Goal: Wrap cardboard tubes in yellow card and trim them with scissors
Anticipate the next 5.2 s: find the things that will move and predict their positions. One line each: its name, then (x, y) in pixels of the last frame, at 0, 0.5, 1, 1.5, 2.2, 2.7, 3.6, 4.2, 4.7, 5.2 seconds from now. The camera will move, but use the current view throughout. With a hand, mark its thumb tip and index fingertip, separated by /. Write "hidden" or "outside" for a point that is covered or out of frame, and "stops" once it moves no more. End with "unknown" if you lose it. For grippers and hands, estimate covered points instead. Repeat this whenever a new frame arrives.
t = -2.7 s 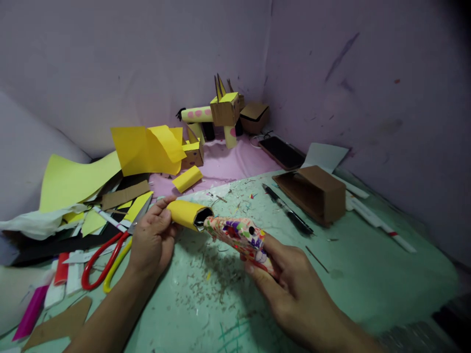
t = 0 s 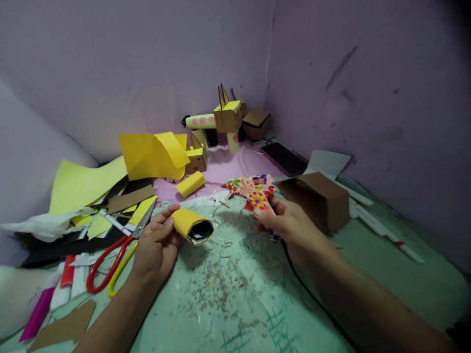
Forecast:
yellow-wrapped cardboard tube: (192, 226) (187, 232) (198, 233) (203, 234) (208, 223) (212, 217) (211, 226) (211, 226) (203, 219) (197, 221)
floral-patterned glue gun: (254, 192) (243, 187) stops
left hand: (177, 216)/(177, 205) (178, 216)/(177, 207) (181, 218)/(182, 209) (188, 217)/(187, 208) (190, 213)/(192, 206) (199, 215)/(202, 207) (200, 218)/(198, 214) (201, 221)/(198, 215) (187, 214)/(189, 210) (179, 215)/(185, 207)
right hand: (250, 211)/(253, 209) (246, 201)/(253, 174) (203, 249)/(209, 228) (203, 258)/(209, 229) (208, 243)/(213, 221) (217, 234)/(220, 213) (211, 247)/(218, 222) (208, 244)/(220, 218) (222, 233)/(216, 214) (222, 245)/(212, 219)

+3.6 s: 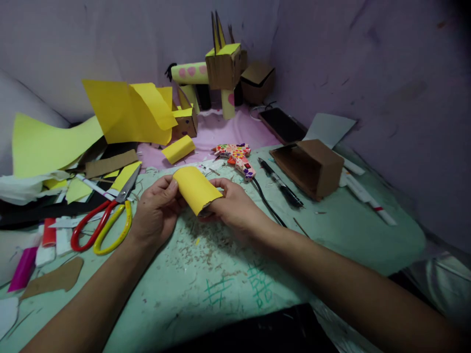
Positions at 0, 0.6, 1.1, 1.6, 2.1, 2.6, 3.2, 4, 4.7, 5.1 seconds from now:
yellow-wrapped cardboard tube: (197, 189) (197, 189) (188, 182) (182, 185) (185, 184) (191, 175) (182, 187) (170, 187) (186, 184) (186, 184)
left hand: (184, 181)/(183, 178) (184, 183)/(183, 179) (170, 177)/(173, 173) (162, 178)/(169, 170) (168, 183)/(174, 174) (179, 191)/(174, 186) (169, 207)/(165, 211) (161, 195)/(163, 181) (180, 198)/(184, 189) (182, 195)/(185, 189)
right hand: (196, 210)/(205, 186) (193, 207)/(207, 182) (208, 194)/(203, 177) (207, 207)/(195, 178) (209, 195)/(194, 193) (201, 193)/(203, 174) (207, 198)/(212, 173) (188, 229)/(191, 189) (197, 198)/(205, 196) (198, 197)/(204, 198)

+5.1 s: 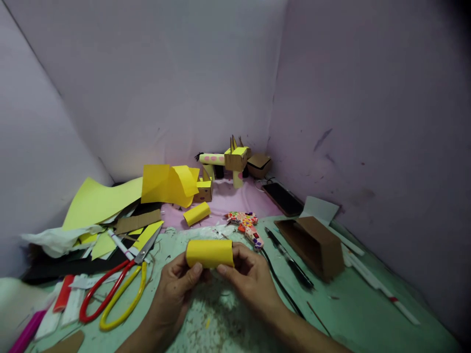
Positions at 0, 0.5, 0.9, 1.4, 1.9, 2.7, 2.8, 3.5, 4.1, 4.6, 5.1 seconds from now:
yellow-wrapped cardboard tube: (210, 253) (208, 258) (218, 262) (230, 266) (228, 269) (230, 263) (230, 263) (228, 267) (233, 273) (234, 264) (231, 269)
yellow-wrapped cardboard tube: (197, 214) (197, 214) (197, 214) (197, 214) (197, 214) (201, 212) (202, 212) (204, 267) (210, 281) (212, 279) (209, 283)
left hand: (207, 264)/(207, 257) (212, 273)/(211, 273) unknown
right hand: (219, 268)/(223, 269) (215, 273)/(219, 274) (212, 284)/(225, 231) (219, 282)/(218, 265) (215, 285)/(218, 268) (215, 286)/(220, 262) (217, 284)/(221, 261) (217, 283)/(219, 264) (224, 289)/(219, 268) (220, 285)/(220, 260) (219, 283)/(218, 260)

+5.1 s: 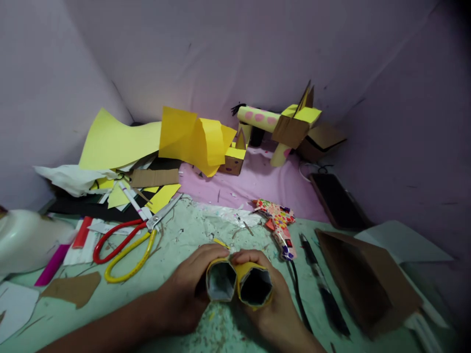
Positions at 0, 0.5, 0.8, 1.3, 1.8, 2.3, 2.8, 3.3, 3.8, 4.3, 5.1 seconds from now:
yellow-wrapped cardboard tube: (253, 284) (256, 287) (248, 283) (249, 280) (245, 284) (252, 284) (252, 285) (253, 285) (256, 286) (254, 287) (246, 275)
yellow-wrapped cardboard tube: (221, 279) (215, 281) (216, 279) (216, 288) (226, 258) (219, 278) (221, 275) (222, 278) (222, 278) (223, 279) (218, 264)
left hand: (219, 286)/(232, 262) (219, 293)/(230, 263) (219, 286)/(235, 258) (216, 298)/(238, 272) (213, 277)/(219, 239) (223, 284)/(232, 257) (221, 289)/(233, 258) (218, 286)/(233, 253) (216, 286)/(233, 253) (216, 283)/(233, 253) (222, 281)/(225, 251)
right hand: (234, 293)/(238, 265) (237, 293)/(241, 268) (236, 290)/(233, 254) (239, 294)/(238, 253) (233, 292)/(231, 252) (231, 297)/(238, 263) (227, 291)/(236, 261) (225, 287)/(240, 264) (226, 290)/(242, 264) (223, 289)/(236, 261) (228, 293)/(231, 260)

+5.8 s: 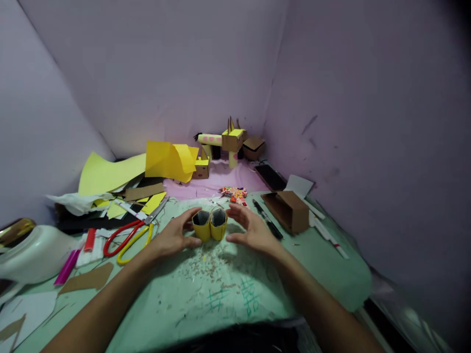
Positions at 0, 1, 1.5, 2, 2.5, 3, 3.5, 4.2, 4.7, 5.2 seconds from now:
yellow-wrapped cardboard tube: (218, 224) (213, 222) (211, 222) (212, 222) (213, 219) (216, 218) (220, 216) (216, 216) (199, 190) (176, 184)
yellow-wrapped cardboard tube: (202, 225) (195, 224) (193, 224) (195, 222) (195, 222) (192, 218) (184, 208) (190, 217) (181, 217) (180, 217)
left hand: (202, 241)/(204, 210) (195, 211)/(200, 219) (198, 222)/(200, 219) (202, 236)/(202, 217) (200, 235)/(202, 223) (197, 222)/(197, 211) (191, 205)/(188, 204) (195, 216)/(197, 210) (186, 214)/(188, 215) (186, 213)/(187, 215)
right hand: (225, 239)/(227, 206) (210, 210)/(206, 212) (204, 218)/(204, 216) (206, 240)/(204, 216) (204, 231)/(203, 215) (207, 216)/(211, 208) (217, 208)/(214, 209) (214, 211)/(210, 207) (193, 188)/(195, 184) (179, 176)/(180, 170)

